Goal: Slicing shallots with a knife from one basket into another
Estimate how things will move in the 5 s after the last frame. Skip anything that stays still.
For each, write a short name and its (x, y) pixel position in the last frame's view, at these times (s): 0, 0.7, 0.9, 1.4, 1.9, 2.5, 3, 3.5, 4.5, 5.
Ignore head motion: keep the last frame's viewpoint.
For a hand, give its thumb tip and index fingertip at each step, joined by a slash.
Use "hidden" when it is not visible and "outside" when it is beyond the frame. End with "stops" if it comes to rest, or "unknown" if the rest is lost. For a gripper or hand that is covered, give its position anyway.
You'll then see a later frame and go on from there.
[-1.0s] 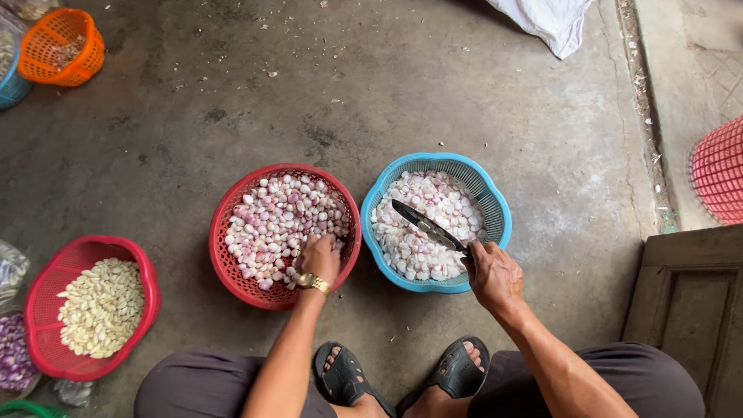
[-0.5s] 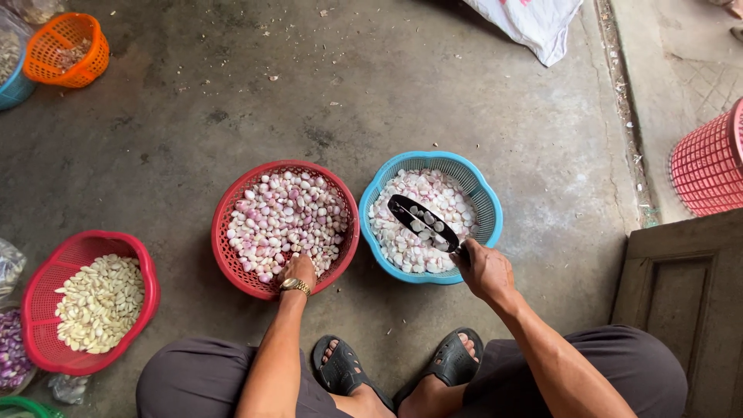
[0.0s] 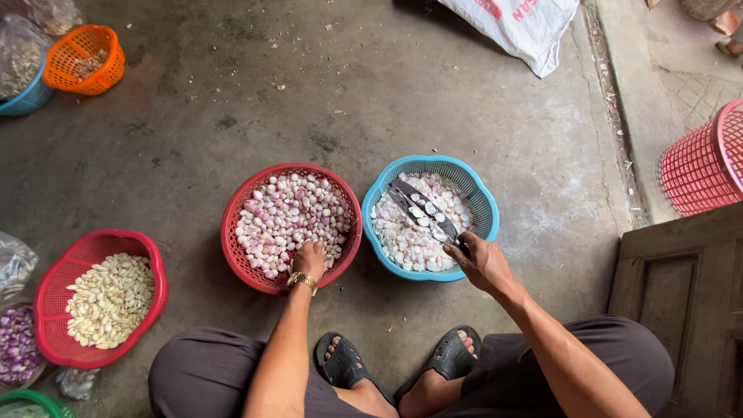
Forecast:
dark-bladed slicing knife: (427, 216) (423, 224) (424, 219) (419, 222) (417, 227) (429, 221) (421, 216) (417, 225) (420, 215) (412, 223)
left hand: (320, 245)/(323, 255) (391, 218)/(404, 223) (400, 222)/(410, 227) (395, 221)/(399, 222) (395, 215)/(399, 229) (376, 233)/(379, 228) (313, 271)/(314, 267) (322, 233)/(326, 240) (395, 216)/(404, 224) (394, 216)/(395, 221)
right hand: (446, 246)/(455, 245) (445, 256)/(458, 263) (447, 251)/(460, 259) (443, 256)/(456, 262) (440, 259)/(458, 262) (453, 252)/(468, 256) (449, 244)/(466, 249) (441, 257)/(458, 261) stops

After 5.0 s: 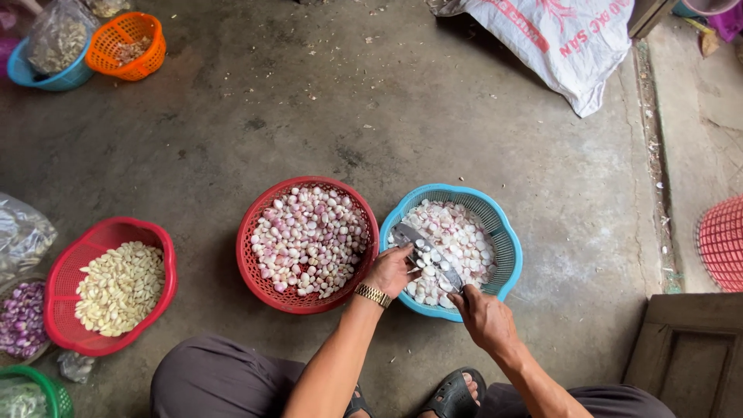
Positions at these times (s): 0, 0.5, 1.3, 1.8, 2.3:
dark-bladed slicing knife: (432, 257) (447, 250) (434, 253) (438, 251) (443, 242)
left hand: (414, 247)/(415, 252) (355, 265)/(356, 258) (371, 240)/(375, 249) (414, 251)/(418, 259) (417, 251)/(423, 258)
right hand: (453, 296)/(473, 306) (471, 285)/(482, 287) (452, 293)/(463, 296) (456, 290)/(469, 301) (465, 281)/(476, 277)

